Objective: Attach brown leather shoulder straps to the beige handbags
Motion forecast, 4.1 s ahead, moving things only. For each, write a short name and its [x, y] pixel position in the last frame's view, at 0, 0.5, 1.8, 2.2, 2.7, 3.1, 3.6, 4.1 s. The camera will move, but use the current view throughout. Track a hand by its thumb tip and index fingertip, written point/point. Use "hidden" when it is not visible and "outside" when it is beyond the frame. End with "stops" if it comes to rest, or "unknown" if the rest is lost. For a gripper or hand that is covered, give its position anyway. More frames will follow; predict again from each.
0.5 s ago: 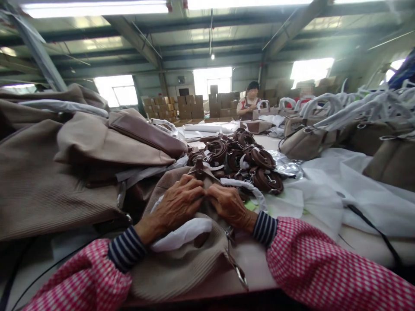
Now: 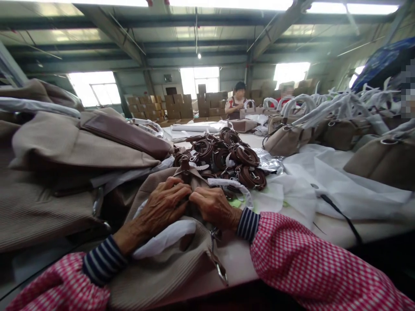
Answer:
beige corduroy handbag with wrapped handles: [167, 246] [172, 239] [166, 246] [169, 247] [169, 247] stops
left hand: [190, 203]/[190, 199] [190, 202]/[189, 201] [188, 201]/[192, 204] [181, 195]/[183, 200] [173, 194]/[181, 197] stops
right hand: [197, 201]/[194, 206] [223, 188]/[221, 192] [197, 193]/[191, 190] [193, 191]/[188, 190] [190, 190]/[193, 197] [194, 198]/[195, 205] [196, 201]/[194, 205] [197, 207]/[191, 204]

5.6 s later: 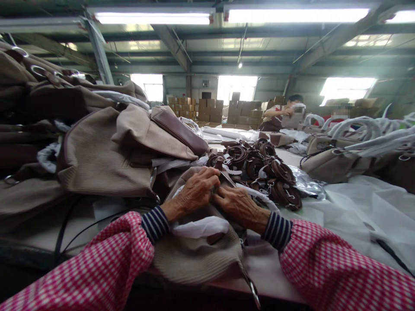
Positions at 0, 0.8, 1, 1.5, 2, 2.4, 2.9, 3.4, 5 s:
beige corduroy handbag with wrapped handles: [200, 230] [206, 235] [205, 234] [205, 235] [200, 242] [195, 244] [195, 250] [196, 243] [196, 246]
coiled brown leather shoulder strap: [286, 196] [286, 196] [286, 196] [285, 195] [284, 193] [263, 219] [253, 202] stops
left hand: [210, 187]/[219, 187] [217, 190]/[226, 188] [221, 191]/[224, 192] [224, 192]/[223, 196] [219, 196]/[216, 203] [217, 198]/[216, 201] stops
right hand: [218, 199]/[215, 198] [224, 187]/[226, 193] [222, 187]/[226, 193] [264, 192]/[261, 187] [288, 200]/[290, 201] [276, 234]/[273, 241] [273, 211]/[258, 207] [346, 249]/[344, 258] [265, 226]/[252, 220]

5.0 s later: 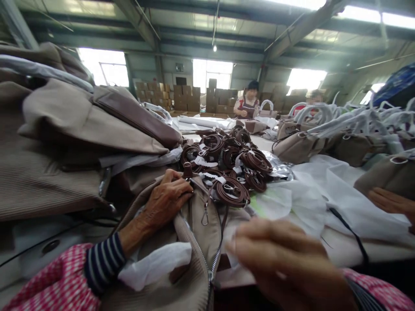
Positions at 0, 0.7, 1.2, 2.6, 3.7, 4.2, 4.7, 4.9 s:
beige corduroy handbag with wrapped handles: [170, 252] [170, 248] [170, 247] [169, 257] [169, 257] [168, 267] [165, 276] [164, 275]
coiled brown leather shoulder strap: [231, 192] [225, 209] [230, 207] stops
left hand: [189, 194]/[189, 196] [185, 198]/[186, 201] stops
right hand: [239, 221]/[226, 216] [223, 202]/[215, 191] [223, 177]/[217, 177] [232, 177]/[233, 182] [232, 188]/[237, 193] [255, 195]/[259, 201] [239, 239]/[242, 252] [230, 238]/[234, 252]

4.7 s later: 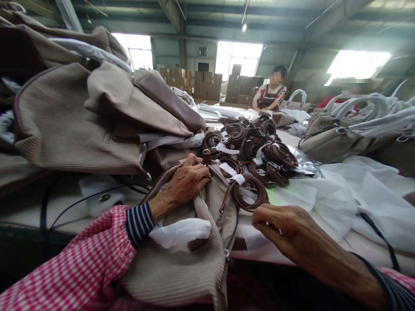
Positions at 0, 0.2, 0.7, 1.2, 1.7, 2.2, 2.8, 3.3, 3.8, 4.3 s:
beige corduroy handbag with wrapped handles: [187, 238] [186, 236] [186, 238] [189, 235] [190, 235] [191, 233] [190, 233] [193, 230] [195, 230] [192, 229]
coiled brown leather shoulder strap: [250, 193] [250, 193] [249, 187] [264, 182] [257, 200] stops
left hand: [209, 179]/[204, 182] [209, 178]/[205, 182] [209, 175]/[205, 180] [205, 172]/[203, 178] [204, 170]/[201, 179] [205, 170]/[201, 179] [201, 176]/[207, 175] [204, 172]/[205, 177] stops
right hand: [257, 221]/[259, 233] [248, 219]/[250, 231] [226, 209]/[224, 216] [230, 187]/[230, 191] [222, 177]/[222, 179] [215, 172]/[214, 172] [218, 174]/[216, 174] [219, 174]/[217, 174] [218, 172]/[217, 173] [216, 179]/[215, 181]

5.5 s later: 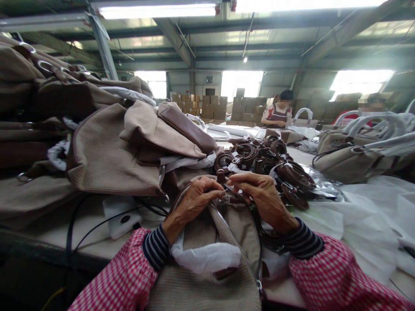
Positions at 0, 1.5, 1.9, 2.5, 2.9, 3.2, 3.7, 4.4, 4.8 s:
beige corduroy handbag with wrapped handles: [211, 252] [209, 253] [209, 253] [209, 254] [207, 251] [225, 243] [205, 257] [213, 248] [212, 255]
coiled brown leather shoulder strap: [272, 232] [273, 222] [270, 222] [276, 222] [279, 220] [278, 226] [286, 228] [280, 210] [280, 226]
left hand: [224, 192]/[225, 195] [224, 188]/[222, 194] [224, 188]/[221, 193] [223, 191]/[220, 196] [225, 191]/[221, 196] [225, 211]/[242, 218] [219, 209]/[221, 225] [224, 217]/[230, 230] [228, 221]/[234, 235]
right hand: [233, 182]/[229, 179] [223, 185]/[222, 189] [223, 185]/[223, 189] [224, 190]/[222, 195] [227, 191]/[223, 193] [281, 212]/[274, 200] [285, 212]/[271, 194] [280, 197]/[272, 195] [292, 212]/[278, 200]

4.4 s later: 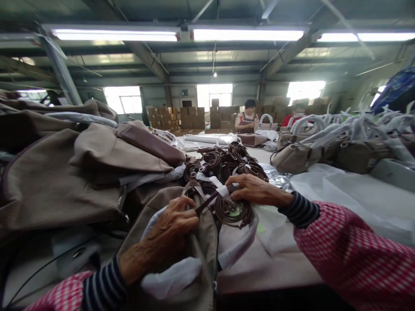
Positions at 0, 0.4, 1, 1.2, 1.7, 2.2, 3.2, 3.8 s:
beige corduroy handbag with wrapped handles: [174, 257] [175, 265] [174, 263] [172, 266] [167, 271] [163, 272] [163, 280] [156, 295]
coiled brown leather shoulder strap: [233, 207] [236, 222] [237, 222] [235, 219] [216, 211] [211, 217] [201, 230] [205, 223]
left hand: [187, 224]/[191, 236] [192, 228]/[197, 241] [194, 228]/[199, 239] [190, 231]/[198, 239] [186, 219]/[191, 232] [174, 210]/[183, 219] [173, 210]/[178, 228] [180, 249]/[186, 261]
right hand: [233, 196]/[228, 195] [245, 207]/[235, 199] [255, 209]/[240, 216] [255, 205]/[240, 214] [222, 232]/[230, 231] [189, 245]/[196, 243] [208, 252]/[218, 246] [207, 249]/[206, 246]

